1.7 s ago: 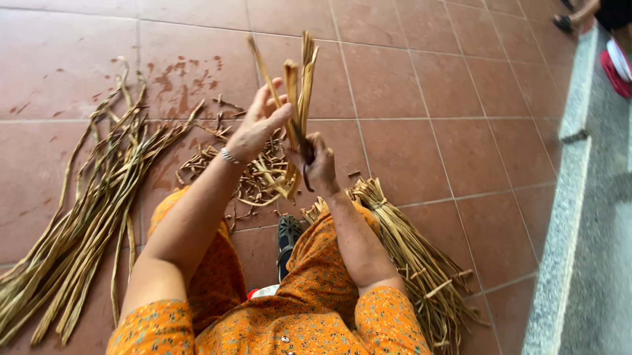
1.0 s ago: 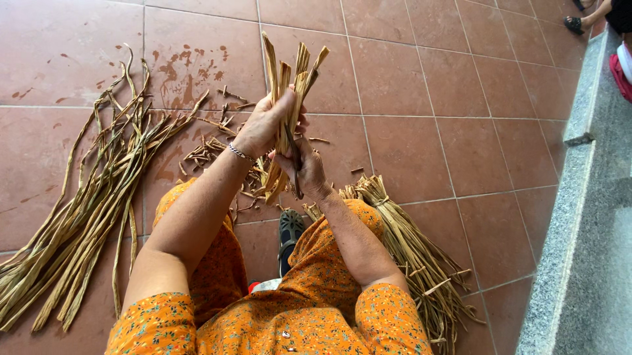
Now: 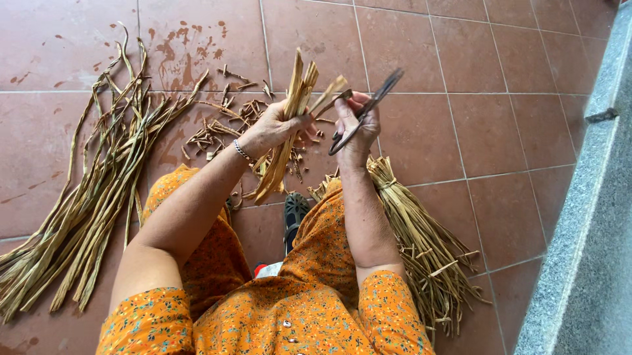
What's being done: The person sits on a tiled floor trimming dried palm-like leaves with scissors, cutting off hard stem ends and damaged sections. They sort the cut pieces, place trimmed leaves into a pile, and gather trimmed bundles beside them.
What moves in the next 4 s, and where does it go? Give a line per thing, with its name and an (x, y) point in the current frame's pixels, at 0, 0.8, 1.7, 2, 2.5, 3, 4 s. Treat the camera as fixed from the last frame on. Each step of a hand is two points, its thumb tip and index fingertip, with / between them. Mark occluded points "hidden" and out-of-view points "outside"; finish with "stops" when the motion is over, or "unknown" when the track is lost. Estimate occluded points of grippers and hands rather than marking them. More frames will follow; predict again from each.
black metal scissors: (365, 110) (336, 113) (335, 116) (355, 114) (346, 110) (337, 111) (318, 121)
bunch of flat tan dried leaves: (286, 128) (267, 115) (261, 113) (267, 116) (275, 134) (285, 145) (284, 154)
left hand: (310, 115)/(310, 120) (294, 98)/(292, 100) (288, 101)/(283, 100) (293, 100)/(290, 105) (304, 116)/(303, 120) (309, 130)/(316, 137) (297, 134)/(304, 146)
right hand: (340, 101)/(352, 95) (338, 108)/(321, 112) (339, 111)/(325, 129) (350, 100)/(335, 107) (330, 99)/(326, 106) (322, 108)/(319, 112) (303, 124)/(300, 129)

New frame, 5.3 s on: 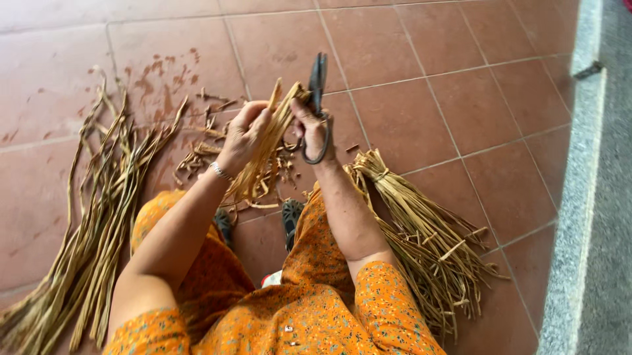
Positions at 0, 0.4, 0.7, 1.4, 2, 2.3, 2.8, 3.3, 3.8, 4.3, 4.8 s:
black metal scissors: (315, 106) (309, 105) (298, 112) (307, 141) (275, 223) (283, 243) (287, 252) (289, 216) (296, 124) (312, 115) (305, 119)
bunch of flat tan dried leaves: (265, 143) (273, 146) (267, 153) (236, 120) (211, 139) (217, 135) (229, 130) (223, 91) (238, 112) (238, 113) (230, 111)
left hand: (268, 115)/(272, 109) (283, 119)/(282, 104) (282, 131)/(281, 125) (218, 101)/(241, 108) (188, 84)/(195, 92) (189, 69)/(200, 77) (210, 69)/(221, 72) (240, 80)/(245, 86) (260, 110)/(259, 110) (259, 112)/(259, 111) (252, 109)/(256, 107)
right hand: (294, 102)/(294, 112) (289, 102)/(289, 108) (277, 108)/(282, 99) (290, 130)/(285, 131) (270, 223)/(267, 218) (282, 241)/(279, 237) (286, 248)/(285, 245) (288, 228)/(285, 209) (284, 124)/(294, 106) (307, 111)/(300, 118) (306, 111)/(293, 116)

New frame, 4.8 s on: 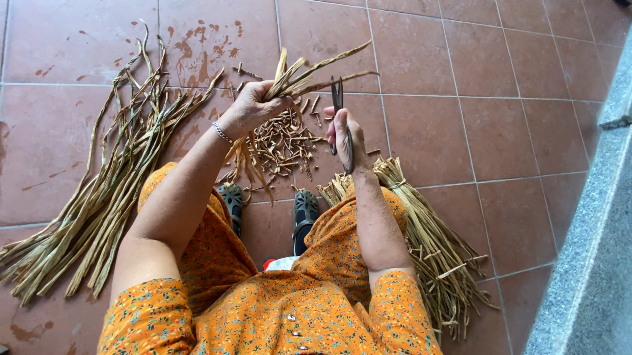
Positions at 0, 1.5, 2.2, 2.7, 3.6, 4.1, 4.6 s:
black metal scissors: (340, 118) (330, 129) (332, 121) (347, 118) (319, 142) (333, 134) (318, 138)
bunch of flat tan dried leaves: (269, 97) (246, 99) (253, 110) (267, 111) (225, 93) (225, 98) (227, 100)
left hand: (290, 99)/(294, 97) (262, 76)/(278, 94) (263, 99)/(276, 121) (285, 102)/(285, 121) (248, 72)/(254, 67) (242, 83)/(250, 78) (242, 71)/(249, 67)
right hand: (343, 112)/(327, 113) (345, 115)/(313, 125) (348, 109)/(316, 120) (368, 107)/(338, 118) (340, 131)/(302, 133) (355, 124)/(316, 126) (319, 120)/(305, 135)

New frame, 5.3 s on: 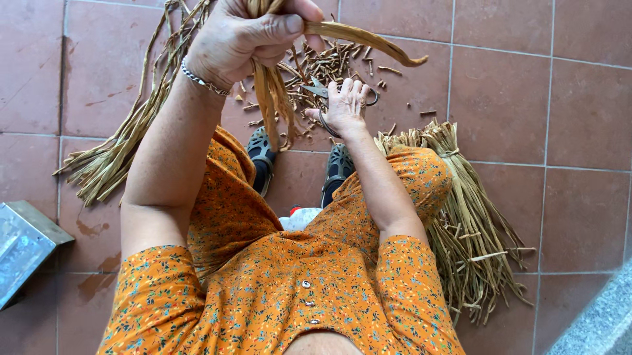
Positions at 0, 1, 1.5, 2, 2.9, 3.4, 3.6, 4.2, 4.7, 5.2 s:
black metal scissors: (336, 99) (368, 85) (356, 70) (370, 68) (443, 82) (499, 116) (508, 126) (526, 143) stops
bunch of flat tan dried leaves: (265, 49) (250, 21) (323, 49) (336, 64) (360, 71) (394, 78) (396, 80) (394, 87) (393, 81) (396, 70)
left hand: (294, 24)/(309, 14) outside (340, 16)/(339, 60) (367, 43)/(350, 82) (339, 112)/(337, 106) (294, 92)/(287, 80) (289, 89)/(284, 78) (288, 79)/(283, 69) (290, 71)/(277, 65) (295, 62)/(296, 42)
right hand: (304, 114)/(331, 88) (351, 74)/(355, 79) (343, 56)/(342, 51) (357, 62)/(357, 64) (439, 64)/(427, 65) (520, 97)/(507, 96) (536, 108)/(520, 108) (554, 129)/(536, 127) stops

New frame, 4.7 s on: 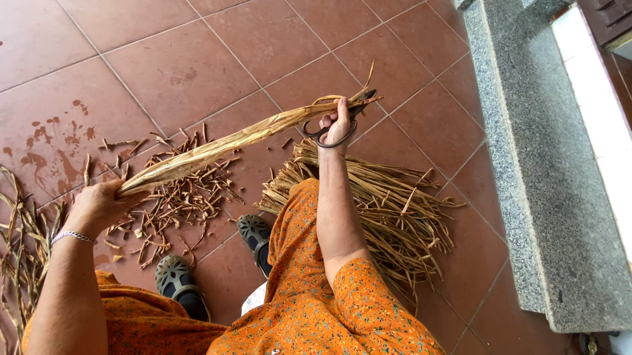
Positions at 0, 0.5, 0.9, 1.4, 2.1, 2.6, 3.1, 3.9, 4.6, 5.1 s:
black metal scissors: (342, 116) (340, 118) (339, 116) (340, 115) (430, 188) (433, 249) (398, 274) (366, 290) (198, 147) (231, 133)
bunch of flat tan dried leaves: (237, 140) (232, 132) (229, 128) (230, 129) (337, 173) (348, 212) (340, 227) (338, 214) hidden hidden
left hand: (148, 194)/(135, 197) (144, 186)/(134, 171) (108, 174)/(120, 166) (121, 164)/(123, 154) (225, 158)/(229, 156) unknown
right hand: (347, 98)/(338, 105) (347, 97)/(339, 104) (345, 95)/(337, 101) (345, 94)/(334, 100) (432, 173)/(424, 179) (438, 230)/(429, 238) (404, 251)/(396, 258) (380, 268)/(358, 277) (206, 126)/(181, 135) (221, 113)/(212, 119)

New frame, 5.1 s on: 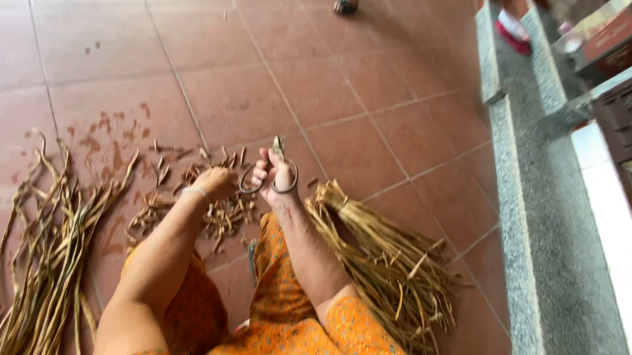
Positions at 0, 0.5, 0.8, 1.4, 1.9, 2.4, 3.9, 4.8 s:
black metal scissors: (275, 166) (265, 164) (261, 163) (255, 164) (251, 163) (245, 163) (265, 168) (265, 168)
right hand: (272, 147)/(263, 151) (257, 154)/(253, 155) (252, 154)/(248, 156) (242, 154)/(241, 155) (236, 155)/(236, 157) (230, 155)/(229, 157) (251, 162)/(251, 163) (253, 161)/(252, 161)

